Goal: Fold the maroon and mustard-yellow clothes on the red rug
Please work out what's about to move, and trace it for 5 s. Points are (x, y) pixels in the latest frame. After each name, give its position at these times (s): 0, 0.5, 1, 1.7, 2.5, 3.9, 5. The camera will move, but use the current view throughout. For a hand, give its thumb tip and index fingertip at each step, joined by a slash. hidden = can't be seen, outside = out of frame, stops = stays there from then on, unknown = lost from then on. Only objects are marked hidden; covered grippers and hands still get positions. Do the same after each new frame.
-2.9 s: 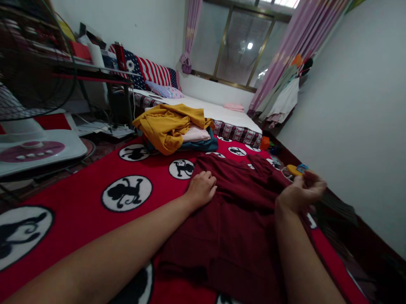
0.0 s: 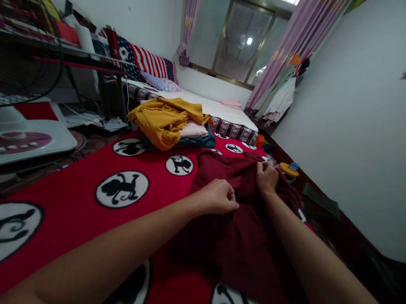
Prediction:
maroon sweatshirt: (246, 218) (243, 225) (243, 210) (245, 207) (237, 219) (229, 208) (227, 203)
left hand: (233, 208)/(231, 212) (201, 173)/(202, 176) (194, 165)/(198, 162) (209, 150)/(213, 147) (208, 166)/(216, 166) (220, 173)/(218, 171) (219, 174)/(216, 157)
right hand: (258, 165)/(257, 166) (236, 212)/(220, 208) (196, 216)/(189, 197) (188, 222)/(185, 197) (252, 184)/(258, 178) (217, 154)/(216, 151) (213, 147)/(211, 147)

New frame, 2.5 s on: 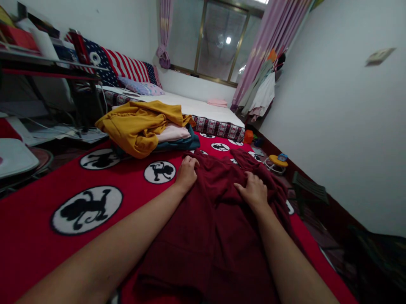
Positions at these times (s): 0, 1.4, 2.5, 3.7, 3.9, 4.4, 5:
maroon sweatshirt: (225, 221) (218, 210) (215, 205) stops
left hand: (191, 169)/(199, 168) (204, 174)/(202, 173) (203, 176)/(199, 158) (198, 167)/(194, 159) (197, 167)/(194, 161) (200, 175)/(205, 175) (195, 168)/(197, 166)
right hand: (238, 182)/(244, 175) (202, 155)/(200, 152) (196, 149)/(195, 148) (200, 156)/(210, 163) (209, 163)/(221, 167) (205, 154)/(194, 155) (204, 149)/(200, 148)

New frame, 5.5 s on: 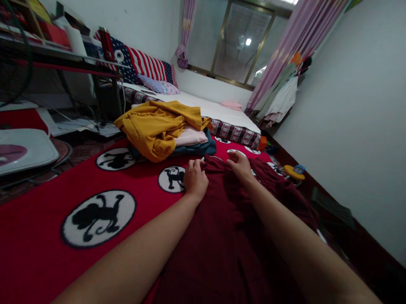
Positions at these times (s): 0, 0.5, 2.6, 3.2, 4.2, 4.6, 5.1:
maroon sweatshirt: (232, 228) (245, 252) (263, 246) (259, 257) (246, 249) (245, 250) (247, 254)
left hand: (202, 171)/(205, 165) (221, 182)/(225, 178) outside/(267, 268) (259, 290)/(265, 281) (218, 202)/(222, 195) (217, 198)/(220, 198) (221, 178)/(221, 176)
right hand: (227, 160)/(226, 155) (247, 210)/(242, 204) (355, 189)/(354, 187) (255, 198)/(255, 193) (279, 221)/(265, 202) (281, 205)/(274, 200) (268, 207)/(265, 196)

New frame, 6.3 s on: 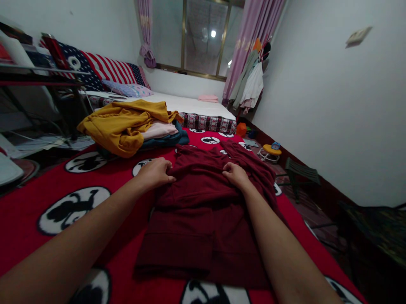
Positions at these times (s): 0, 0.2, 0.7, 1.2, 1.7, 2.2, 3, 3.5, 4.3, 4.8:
left hand: (174, 178)/(168, 175) (183, 167)/(175, 165) (192, 161)/(194, 155) (207, 194)/(211, 187) (192, 175)/(197, 176) (182, 152)/(175, 143) (198, 172)/(204, 163) (195, 181)/(200, 180) (177, 161)/(182, 159) (186, 161)/(188, 157)
right hand: (224, 174)/(224, 171) (231, 168)/(232, 170) (239, 166)/(240, 162) (209, 171)/(207, 165) (208, 174)/(203, 160) (200, 180)/(192, 170) (198, 177)/(203, 160) (218, 164)/(217, 161) (239, 163)/(238, 158) (189, 183)/(193, 172)

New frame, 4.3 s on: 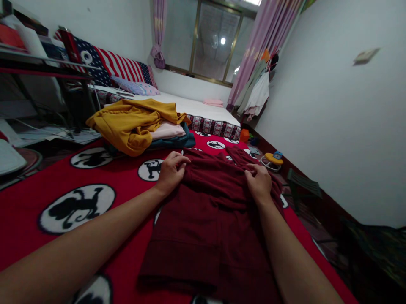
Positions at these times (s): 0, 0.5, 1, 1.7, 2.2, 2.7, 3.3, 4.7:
left hand: (185, 164)/(190, 163) (195, 166)/(197, 161) (202, 165)/(204, 167) unknown
right hand: (246, 171)/(245, 166) (195, 188)/(199, 177) (233, 160)/(233, 160) (210, 181)/(209, 179) (234, 157)/(219, 163) (228, 177)/(225, 171) (206, 185)/(202, 174) (266, 128)/(262, 132)

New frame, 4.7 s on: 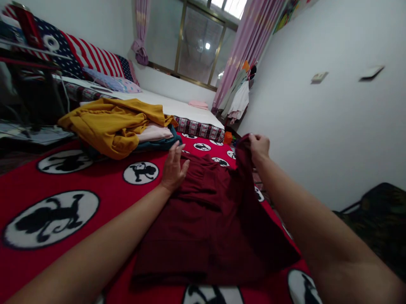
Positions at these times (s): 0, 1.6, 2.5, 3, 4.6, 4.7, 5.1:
maroon sweatshirt: (213, 218) (188, 212) (185, 214) (186, 210) (196, 218) stops
left hand: (188, 160)/(185, 144) (154, 150)/(157, 142) (186, 171)/(191, 163) (203, 171)/(194, 165) (211, 210)/(211, 213) unknown
right hand: (246, 133)/(243, 137) (197, 186)/(199, 185) (203, 187)/(199, 187) (182, 237)/(186, 225) (212, 197)/(214, 202) (212, 201)/(215, 204) (217, 188)/(218, 191)

